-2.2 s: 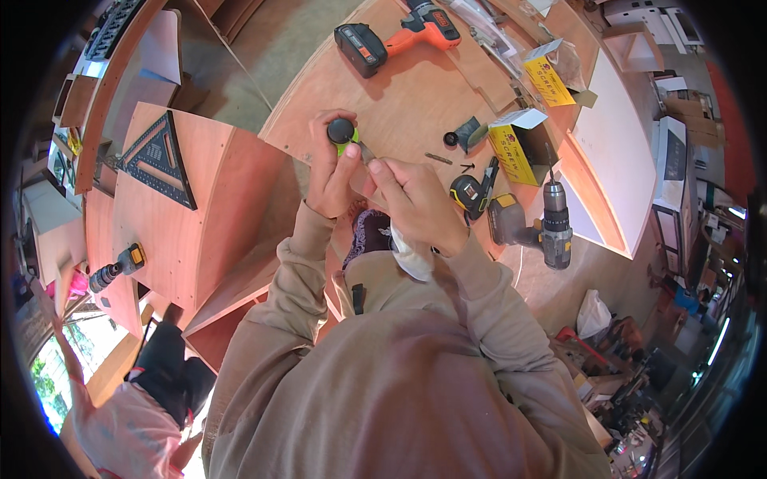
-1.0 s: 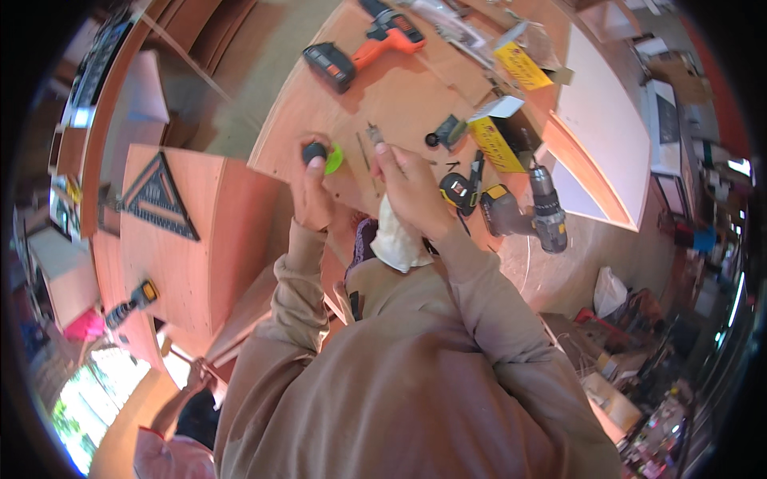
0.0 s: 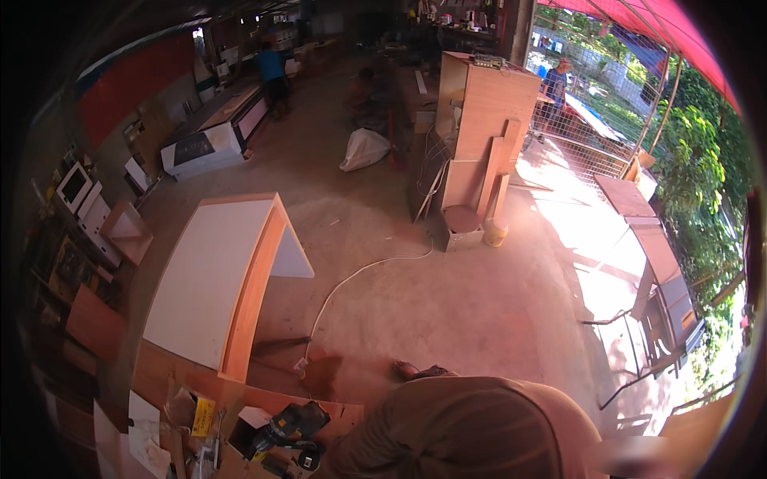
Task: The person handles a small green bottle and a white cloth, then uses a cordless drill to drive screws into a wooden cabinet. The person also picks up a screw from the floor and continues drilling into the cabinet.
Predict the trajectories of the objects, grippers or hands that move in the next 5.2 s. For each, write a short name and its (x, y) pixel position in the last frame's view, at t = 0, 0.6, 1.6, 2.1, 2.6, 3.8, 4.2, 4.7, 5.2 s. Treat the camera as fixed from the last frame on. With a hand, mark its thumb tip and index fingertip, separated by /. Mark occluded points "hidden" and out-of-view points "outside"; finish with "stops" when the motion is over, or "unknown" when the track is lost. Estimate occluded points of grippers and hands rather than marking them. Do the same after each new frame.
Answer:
small green bottle with black cap: hidden hidden (344, 139) (319, 111) (287, 105) (288, 78) (301, 67) (317, 58) (325, 51)
white cloth: hidden hidden (360, 126) (335, 107) (299, 102) (309, 71) (302, 50) (333, 50) (325, 47)
right hand: outside (351, 369)/(328, 363) (347, 134)/(340, 128) (319, 107)/(318, 105) (300, 101)/(295, 99) (300, 73)/(299, 73) (302, 50)/(303, 51) (325, 51)/(326, 51) (326, 48)/(325, 47)

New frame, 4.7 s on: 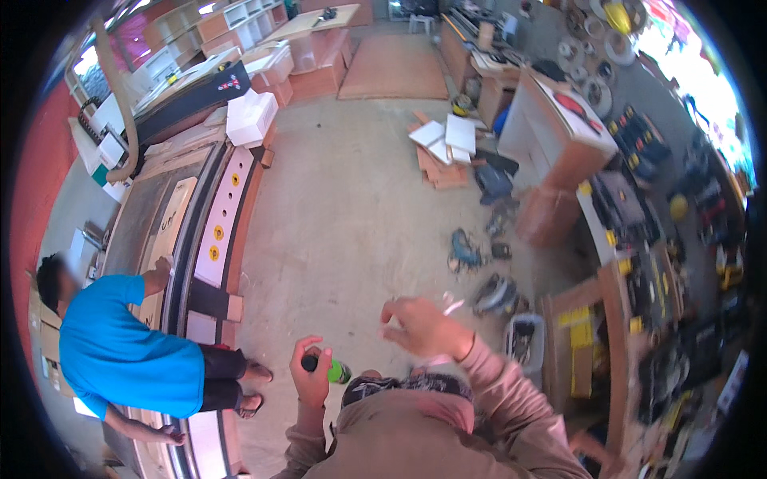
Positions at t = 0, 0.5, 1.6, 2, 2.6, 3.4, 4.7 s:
small green bottle with black cap: (330, 368) (352, 165) (354, 38) (355, 24) (368, 8) outside outside
white cloth: (446, 341) (355, 145) (354, 35) (362, 22) (380, 5) outside outside
left hand: (328, 351)/(318, 341) (364, 170)/(351, 150) (349, 36)/(348, 35) (364, 21)/(365, 20) (378, 5)/(377, 5) outside (334, 10)/(330, 9)
right hand: (382, 333)/(385, 318) (360, 149)/(352, 140) (349, 30)/(347, 32) (363, 18)/(364, 22) (378, 5)/(378, 6) outside outside

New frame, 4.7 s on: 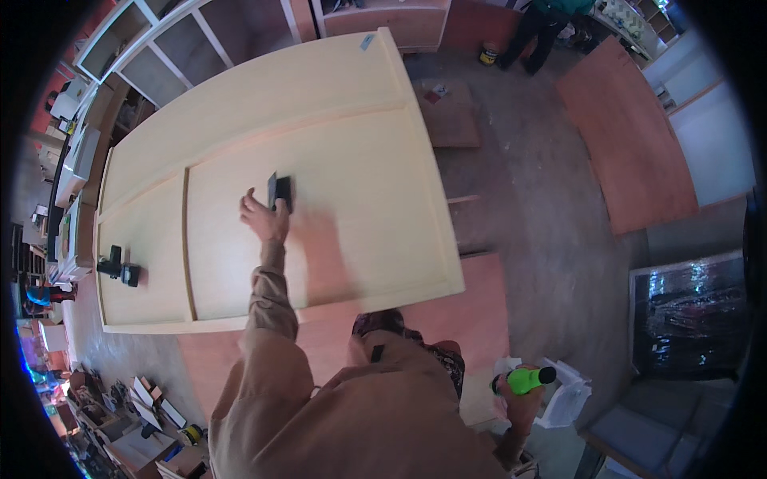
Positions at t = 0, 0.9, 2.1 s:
small green bottle with black cap: (523, 381) (541, 233) (376, 164)
white cloth: (506, 386) (550, 252) (394, 243)
left hand: (274, 204)/(253, 190) (459, 338)/(454, 326) (237, 403)/(232, 397)
right hand: (499, 382)/(519, 369) (538, 263)/(535, 233) (371, 224)/(376, 214)

